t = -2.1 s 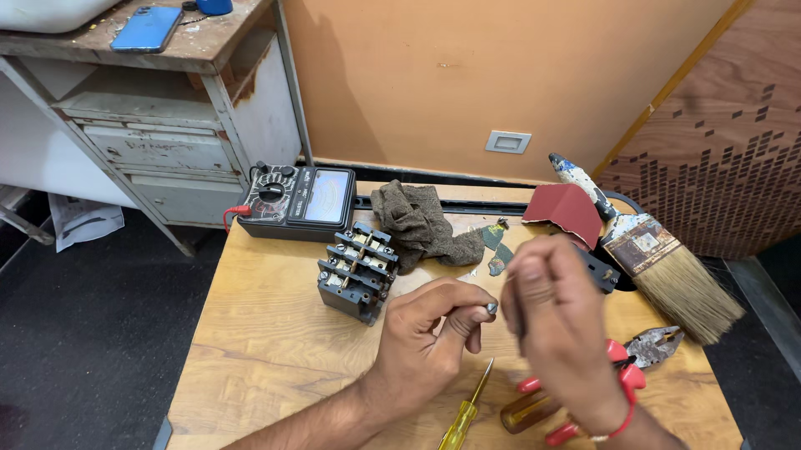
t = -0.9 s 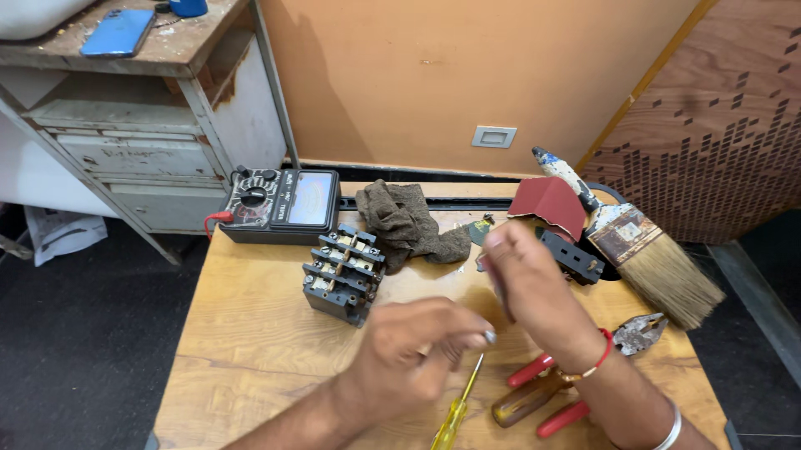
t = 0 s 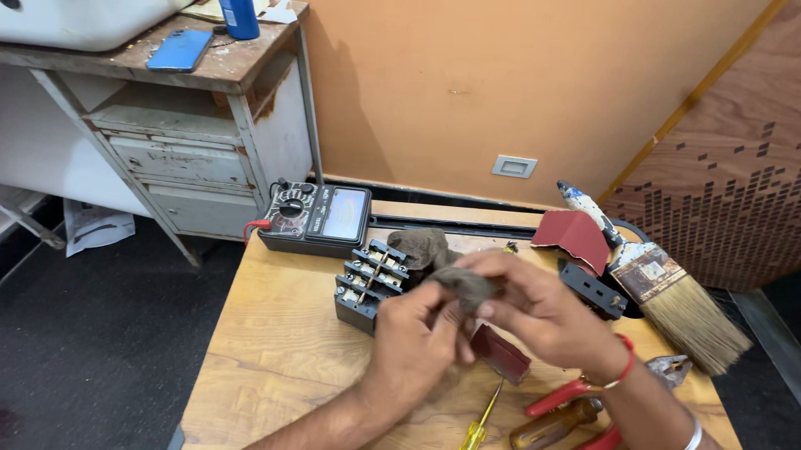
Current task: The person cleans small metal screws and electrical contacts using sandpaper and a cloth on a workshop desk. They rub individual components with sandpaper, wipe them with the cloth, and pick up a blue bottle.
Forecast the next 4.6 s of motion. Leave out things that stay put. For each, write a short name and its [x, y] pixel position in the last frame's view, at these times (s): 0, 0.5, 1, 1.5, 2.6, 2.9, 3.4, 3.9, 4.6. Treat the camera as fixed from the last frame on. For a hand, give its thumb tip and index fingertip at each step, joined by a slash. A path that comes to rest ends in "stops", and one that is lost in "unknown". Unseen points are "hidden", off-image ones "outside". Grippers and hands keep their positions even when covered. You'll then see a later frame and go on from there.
small metal screw: [487, 312] [473, 290] [478, 292] [484, 294] [481, 309] [464, 303] [452, 313] hidden hidden
small folded red sandpaper piece: [501, 354] [501, 354] [501, 354] [501, 354] [507, 308] [489, 296] [467, 307] hidden hidden
grey-brown cloth: [444, 266] [474, 272] [458, 279] [454, 240] [449, 238] [449, 238] [436, 234] [437, 271] [444, 275]
left hand: [464, 301]/[474, 304] [465, 296]/[476, 301] [461, 299]/[470, 292] [476, 304]/[473, 293] [476, 320]/[476, 311] [464, 314]/[462, 314] [455, 321]/[446, 325] [448, 325]/[447, 331] [448, 323]/[448, 332]
right hand: [480, 308]/[470, 286] [510, 262]/[500, 252] [491, 303]/[483, 292] [506, 264]/[490, 219] [522, 318]/[525, 318] [491, 245]/[506, 220] [462, 245]/[465, 224] [470, 332]/[472, 319] [472, 323]/[468, 313]

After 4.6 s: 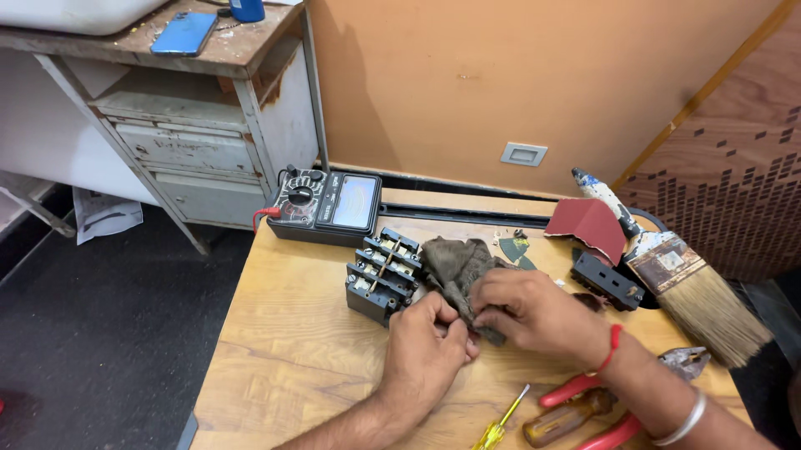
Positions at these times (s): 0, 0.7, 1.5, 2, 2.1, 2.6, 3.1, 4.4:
small metal screw: hidden [475, 302] [494, 317] [510, 321] [509, 320] [501, 322] [486, 296] [493, 316]
small folded red sandpaper piece: hidden [507, 296] [530, 276] [499, 292] [497, 293] [500, 294] [519, 295] [542, 281]
grey-brown cloth: [461, 273] [467, 242] stops
left hand: [461, 320]/[460, 330] [474, 318]/[468, 314] [488, 327]/[491, 312] [497, 330]/[497, 314] [496, 330]/[499, 312] [486, 317]/[497, 309] [471, 304]/[477, 292] [480, 326]/[484, 318]
right hand: [485, 321]/[482, 311] [530, 225]/[513, 218] [563, 327]/[554, 284] [519, 339]/[516, 314] [516, 335]/[513, 313] [515, 330]/[520, 311] [533, 311]/[529, 288] [547, 267]/[551, 249]

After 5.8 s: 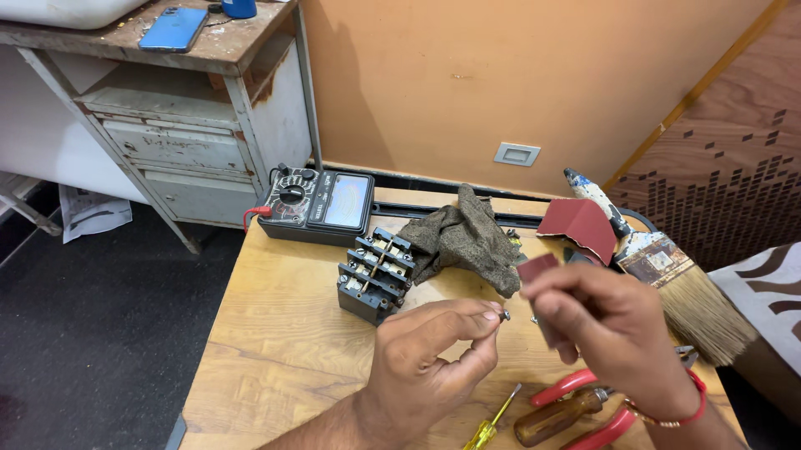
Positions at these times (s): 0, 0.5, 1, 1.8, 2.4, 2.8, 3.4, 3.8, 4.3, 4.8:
small metal screw: [504, 315] [509, 314] [509, 317] [499, 313] [480, 303] [484, 308] [489, 316] stops
small folded red sandpaper piece: [543, 295] [538, 305] [537, 304] [519, 294] [516, 290] [498, 293] [499, 285] [529, 299] [503, 300] [496, 299]
left hand: [491, 330]/[485, 322] [493, 325]/[489, 309] [489, 312]/[499, 338] [488, 309]/[477, 326] [473, 299]/[461, 323] [478, 304]/[470, 326] [487, 315]/[473, 335] [484, 314]/[472, 334] [494, 318]/[478, 326] [488, 327]/[473, 327]
right hand: [544, 302]/[530, 291] [515, 327]/[520, 306] [519, 329]/[521, 311] [523, 293]/[508, 272] [518, 298]/[504, 272] [502, 292]/[487, 269] [497, 287]/[485, 267] [538, 300]/[513, 278] [507, 306]/[491, 287] [497, 307]/[481, 284]

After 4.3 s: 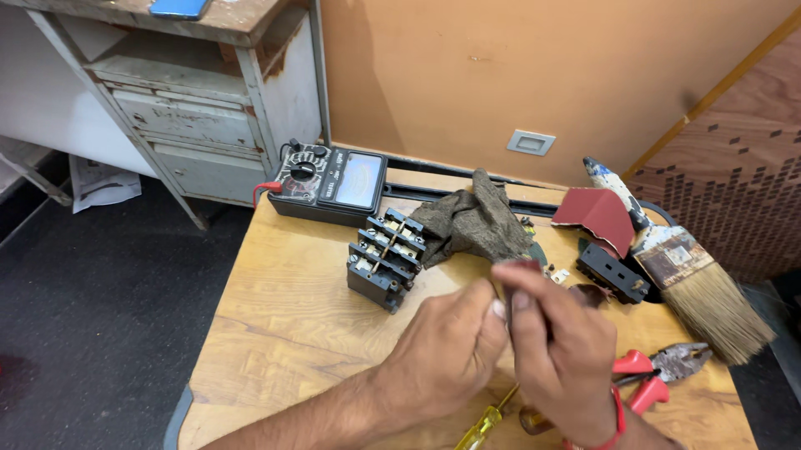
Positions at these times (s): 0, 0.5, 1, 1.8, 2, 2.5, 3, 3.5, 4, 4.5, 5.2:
small folded red sandpaper piece: [516, 289] [508, 288] [530, 301] [528, 295] [521, 282] [525, 295] [519, 284] [533, 280] [517, 280] [538, 301] [549, 306]
left hand: [506, 307]/[489, 315] [498, 316]/[483, 316] [498, 306]/[477, 312] [497, 307]/[477, 315] [502, 311]/[483, 312] [503, 306]/[485, 303] [511, 336]/[500, 327] [508, 312]/[488, 316] [500, 310]/[488, 308] [504, 316]/[483, 316] [503, 315]/[497, 323]
right hand: [519, 296]/[503, 276] [509, 297]/[493, 272] [516, 321]/[506, 295] [530, 312]/[506, 289] [525, 294]/[503, 268] [532, 296]/[513, 267] [535, 297]/[514, 267] [525, 297]/[514, 267] [514, 296]/[495, 268] [525, 318]/[511, 301] [515, 313]/[525, 292]

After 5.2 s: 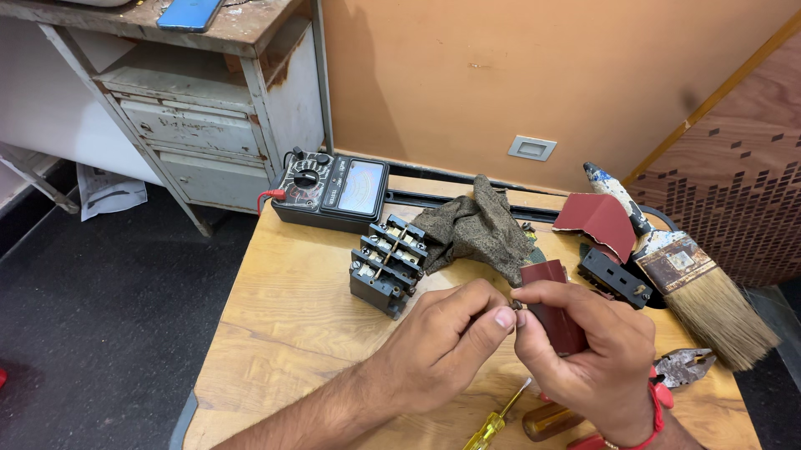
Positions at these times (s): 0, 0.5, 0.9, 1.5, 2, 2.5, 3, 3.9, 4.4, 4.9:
small folded red sandpaper piece: [552, 307] [527, 296] [517, 287] [520, 282] [564, 315] [559, 314] [527, 289] [512, 276] [558, 311] [542, 311]
left hand: [506, 316]/[500, 324] [502, 304]/[485, 315] [505, 316]/[491, 314] [506, 327]/[495, 316] [509, 324]/[492, 322] [502, 319]/[504, 316] [501, 329]/[488, 319] [513, 326]/[504, 318] [511, 321]/[503, 312] [505, 313]/[494, 313]
right hand: [519, 314]/[528, 294] [530, 308]/[513, 283] [518, 294]/[501, 268] [520, 294]/[498, 270] [532, 329]/[534, 299] [529, 327]/[529, 299] [520, 300]/[507, 271] [519, 286]/[497, 266] [526, 322]/[531, 303] [550, 326]/[529, 298]

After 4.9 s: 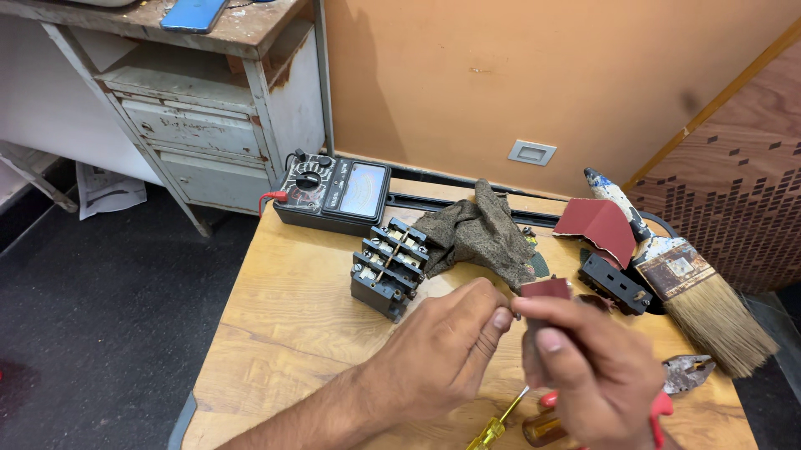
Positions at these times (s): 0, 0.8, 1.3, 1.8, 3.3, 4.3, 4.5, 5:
small metal screw: [516, 315] [501, 304] [515, 319] [520, 330] [532, 348] [509, 317] stops
small folded red sandpaper piece: [543, 315] [526, 317] [554, 291] [530, 283] [518, 284] [544, 309] [530, 298] [534, 300]
left hand: [507, 317]/[495, 317] [489, 301]/[474, 318] [502, 313]/[495, 338] [505, 324]/[503, 354] [524, 339]/[528, 350] [502, 311]/[502, 318] [502, 325]/[507, 326] [498, 310]/[506, 313]
right hand: [552, 330]/[530, 302] [528, 320]/[507, 286] [564, 282]/[537, 248] [537, 267]/[514, 243] [534, 293]/[510, 258] [556, 300]/[548, 250] [530, 299]/[536, 253] [528, 296]/[537, 255]

